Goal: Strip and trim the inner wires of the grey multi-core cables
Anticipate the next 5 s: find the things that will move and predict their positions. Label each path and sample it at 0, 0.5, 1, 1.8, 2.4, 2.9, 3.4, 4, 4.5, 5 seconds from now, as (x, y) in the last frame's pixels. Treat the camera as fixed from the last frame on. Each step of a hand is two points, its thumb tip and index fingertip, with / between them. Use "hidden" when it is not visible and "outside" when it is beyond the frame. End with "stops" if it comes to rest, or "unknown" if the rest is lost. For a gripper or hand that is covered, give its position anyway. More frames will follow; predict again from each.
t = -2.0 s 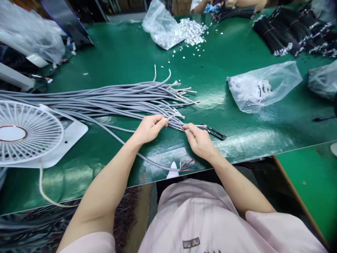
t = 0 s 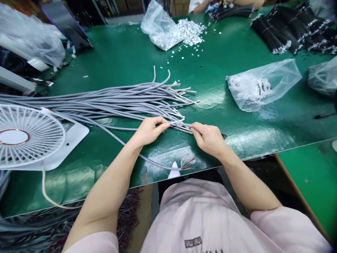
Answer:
grey multi-core cable: (170, 124) (169, 124) (171, 126) (166, 118) (166, 117) (169, 120) (166, 117) (161, 115) (162, 116) (165, 117)
left hand: (170, 124)/(167, 129) (170, 125)/(168, 129) (171, 128)/(169, 131) (167, 119)/(165, 126) (166, 119)/(164, 125) (169, 122)/(167, 127) (165, 118)/(166, 121) (161, 115)/(161, 123) (162, 116)/(162, 125) (164, 116)/(165, 125)
right hand: (192, 129)/(189, 130) (194, 130)/(191, 133) (181, 130)/(178, 134) (182, 129)/(178, 133) (180, 128)/(177, 133) (178, 125)/(176, 130) (172, 136)/(166, 141) (178, 125)/(175, 130) (177, 125)/(174, 129) (182, 127)/(178, 131)

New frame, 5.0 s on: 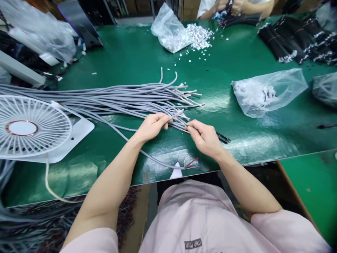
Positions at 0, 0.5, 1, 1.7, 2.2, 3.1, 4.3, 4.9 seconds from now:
grey multi-core cable: (171, 117) (172, 120) (174, 123) (173, 124) (174, 124) (171, 119) (168, 114) (168, 113)
left hand: (171, 116)/(171, 125) (173, 120)/(170, 125) (174, 123)/(174, 127) (173, 124)/(171, 127) (173, 124)/(170, 127) (171, 119)/(168, 122) (168, 114)/(166, 121) (168, 114)/(166, 122)
right hand: (188, 128)/(184, 132) (190, 128)/(187, 132) (183, 127)/(181, 132) (197, 131)/(194, 134) (194, 131)/(193, 135) (185, 132)/(183, 137) (182, 127)/(180, 133) (180, 125)/(179, 130)

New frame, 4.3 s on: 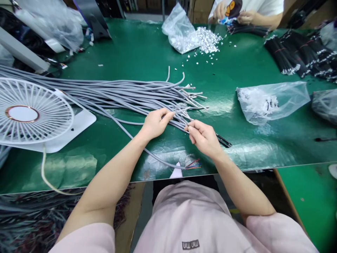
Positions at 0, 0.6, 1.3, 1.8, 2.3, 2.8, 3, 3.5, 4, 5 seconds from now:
grey multi-core cable: (174, 113) (174, 112) (174, 116) (180, 117) (177, 114) (178, 114) (179, 115) stops
left hand: (174, 113)/(171, 120) (174, 113)/(171, 121) (175, 115)/(174, 120) (178, 118)/(179, 116) (178, 113)/(176, 114) (178, 114)/(176, 112) (179, 114)/(177, 112) (180, 114)/(176, 114) stops
right hand: (188, 128)/(185, 133) (186, 126)/(183, 130) (184, 126)/(180, 130) (185, 122)/(183, 128) stops

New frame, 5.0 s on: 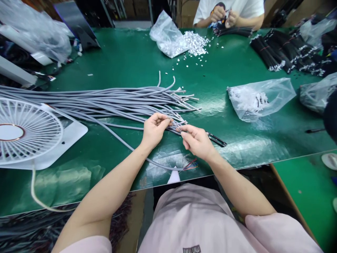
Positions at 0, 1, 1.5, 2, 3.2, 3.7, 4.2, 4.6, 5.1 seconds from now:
grey multi-core cable: (171, 122) (175, 123) (169, 119) (172, 124) (172, 127) (170, 129) (170, 127) (172, 125) (171, 122)
left hand: (170, 120)/(168, 120) (176, 124)/(173, 124) (170, 118)/(168, 119) (172, 125)/(172, 127) (172, 130)/(170, 130) (169, 132)/(172, 130) (169, 127)/(173, 126) (173, 129)/(175, 124) (176, 123)/(175, 127)
right hand: (181, 133)/(176, 132) (178, 128)/(175, 128) (183, 122)/(182, 114) (203, 113)/(197, 97) (190, 133)/(185, 133) (187, 134)/(184, 135) (182, 140)/(182, 142) (184, 135)/(184, 137) (182, 138)/(182, 141)

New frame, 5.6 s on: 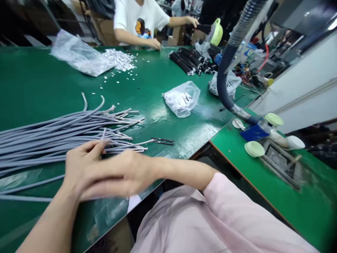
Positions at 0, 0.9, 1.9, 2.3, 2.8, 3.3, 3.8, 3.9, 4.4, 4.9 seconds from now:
grey multi-core cable: (103, 139) (104, 152) (106, 154) (104, 157) (104, 154) (108, 150) (105, 145) (101, 146) (114, 149) (118, 153)
left hand: (107, 142)/(109, 145) (104, 153)/(107, 153) (105, 156)/(105, 156) (105, 159)/(107, 158) (101, 156)/(105, 155) (103, 154)/(113, 148) (103, 151)/(112, 141) (101, 149)/(110, 139) (112, 153)/(118, 146) (112, 154)/(122, 150)
right hand: (88, 195)/(84, 200) (133, 145)/(122, 145) (129, 148)/(116, 148) (121, 153)/(113, 153) (123, 151)/(124, 151) (121, 150)/(121, 151) (123, 152)/(120, 153) (127, 154)/(123, 154) (128, 154)/(127, 155) (134, 156)/(133, 157)

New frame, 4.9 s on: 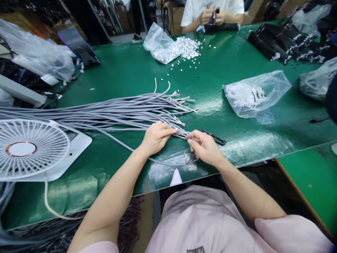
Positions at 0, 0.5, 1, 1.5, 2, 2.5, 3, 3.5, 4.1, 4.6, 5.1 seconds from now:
grey multi-core cable: (176, 133) (178, 132) (177, 135) (177, 134) (176, 135) (170, 130) (170, 131) (164, 126) (164, 124) stops
left hand: (172, 132)/(179, 132) (173, 135)/(179, 134) (169, 133)/(178, 137) (170, 134)/(178, 137) (169, 134)/(177, 137) (169, 132)/(175, 118) (169, 130)/(168, 114) (166, 129)/(165, 127) stops
right hand: (189, 140)/(187, 141) (183, 133)/(182, 134) (192, 138)/(190, 141) (186, 134)/(183, 134) (186, 139)/(184, 142) (182, 156)/(177, 158) (188, 139)/(187, 142) (199, 123)/(197, 123) (179, 134)/(175, 134) (176, 134)/(173, 134) (175, 133)/(173, 133)

